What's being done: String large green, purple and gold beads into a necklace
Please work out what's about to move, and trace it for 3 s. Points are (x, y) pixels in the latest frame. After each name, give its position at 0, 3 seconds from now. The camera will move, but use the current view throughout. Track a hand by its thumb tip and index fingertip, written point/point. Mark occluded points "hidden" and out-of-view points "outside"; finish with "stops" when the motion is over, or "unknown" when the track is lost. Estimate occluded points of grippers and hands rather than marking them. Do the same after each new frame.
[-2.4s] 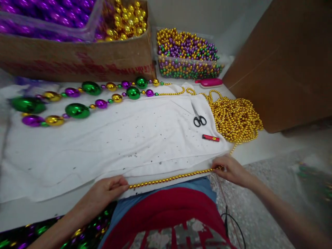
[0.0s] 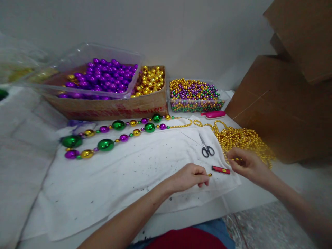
short gold bead strand: (209, 175) (173, 179)
left hand: (210, 180)/(208, 186) (145, 159)/(158, 158)
right hand: (230, 162)/(231, 164) (231, 171)/(229, 169)

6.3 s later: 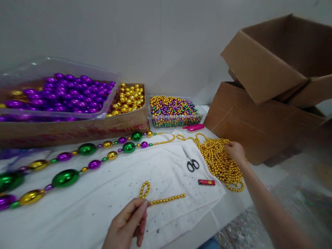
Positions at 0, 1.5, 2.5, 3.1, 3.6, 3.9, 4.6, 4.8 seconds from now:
short gold bead strand: (153, 202) (148, 197) (155, 209) (157, 205) (157, 207) (158, 205) (151, 199) (151, 200)
left hand: (150, 200)/(148, 211) (168, 200)/(167, 209) (159, 196)/(165, 201) (158, 192)/(157, 196) (157, 198)/(155, 200) (153, 200)/(155, 202) (162, 211)/(162, 212) (163, 209)/(163, 210)
right hand: (225, 144)/(227, 146) (178, 193)/(173, 187) (167, 215)/(161, 220) (162, 193)/(162, 200) (165, 196)/(161, 191) (161, 207)/(154, 204) (159, 203)/(160, 207) (163, 205)/(162, 208)

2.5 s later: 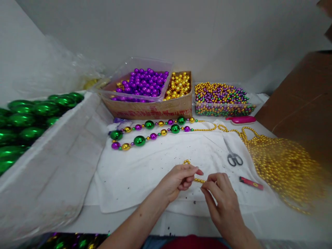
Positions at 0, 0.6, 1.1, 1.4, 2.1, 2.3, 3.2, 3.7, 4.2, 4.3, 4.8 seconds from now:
short gold bead strand: (196, 180) (197, 177) (197, 179) (198, 178) (193, 171) (193, 171) (194, 174) (198, 180) stops
left hand: (201, 171)/(204, 177) (200, 167)/(197, 171) (198, 172)/(195, 173) (194, 172)/(195, 174) (202, 184)/(201, 185) (203, 183)/(202, 183) (198, 180)/(200, 184) (198, 182)/(197, 189) (181, 166)/(181, 172) (183, 167)/(182, 173) (190, 180)/(191, 187)
right hand: (206, 189)/(201, 190) (203, 169)/(202, 175) (205, 173)/(201, 167) (200, 180)/(195, 176) (199, 176)/(200, 180) (203, 179)/(201, 182) (208, 177)/(208, 182) (218, 156)/(218, 159) (211, 181)/(213, 188) (212, 174)/(211, 178) (236, 161)/(233, 167)

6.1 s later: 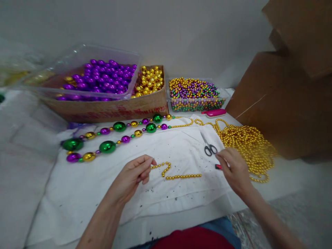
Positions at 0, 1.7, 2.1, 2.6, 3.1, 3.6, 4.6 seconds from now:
short gold bead strand: (167, 174) (156, 163) (152, 165) (156, 161) (155, 163) (152, 165) (152, 165)
black-handled scissors: (209, 147) (209, 147) (209, 147) (209, 147) (209, 147) (209, 147) (224, 162)
left hand: (153, 160)/(155, 166) (144, 165)/(149, 170) (162, 179)/(166, 185) (160, 182)/(162, 187) (172, 183)/(181, 178) (191, 184)/(189, 189) (187, 180)/(186, 184)

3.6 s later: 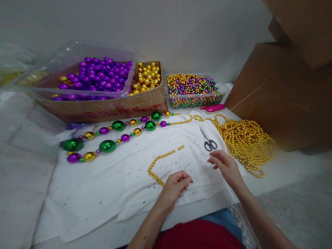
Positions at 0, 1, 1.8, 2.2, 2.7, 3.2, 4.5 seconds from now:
black-handled scissors: (209, 142) (225, 157) (209, 185) (207, 186) (216, 165) (223, 150) (223, 154)
left hand: (193, 179)/(191, 183) (189, 175)/(188, 179) (185, 178)/(184, 183) (188, 179)/(188, 185) (185, 180)/(184, 186) (178, 177)/(177, 182) (172, 174)/(173, 178)
right hand: (214, 159)/(211, 158) (224, 158)/(223, 150) (215, 188)/(201, 189) (213, 191)/(201, 189) (216, 172)/(213, 164) (226, 153)/(223, 150) unknown

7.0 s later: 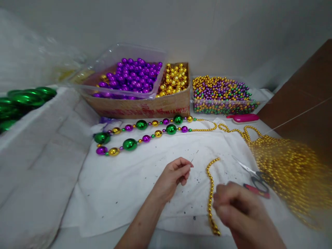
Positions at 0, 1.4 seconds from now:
short gold bead strand: (212, 190) (210, 200)
left hand: (191, 166)/(191, 168) (190, 199)/(192, 192)
right hand: (211, 195)/(213, 201) (196, 186)/(197, 195)

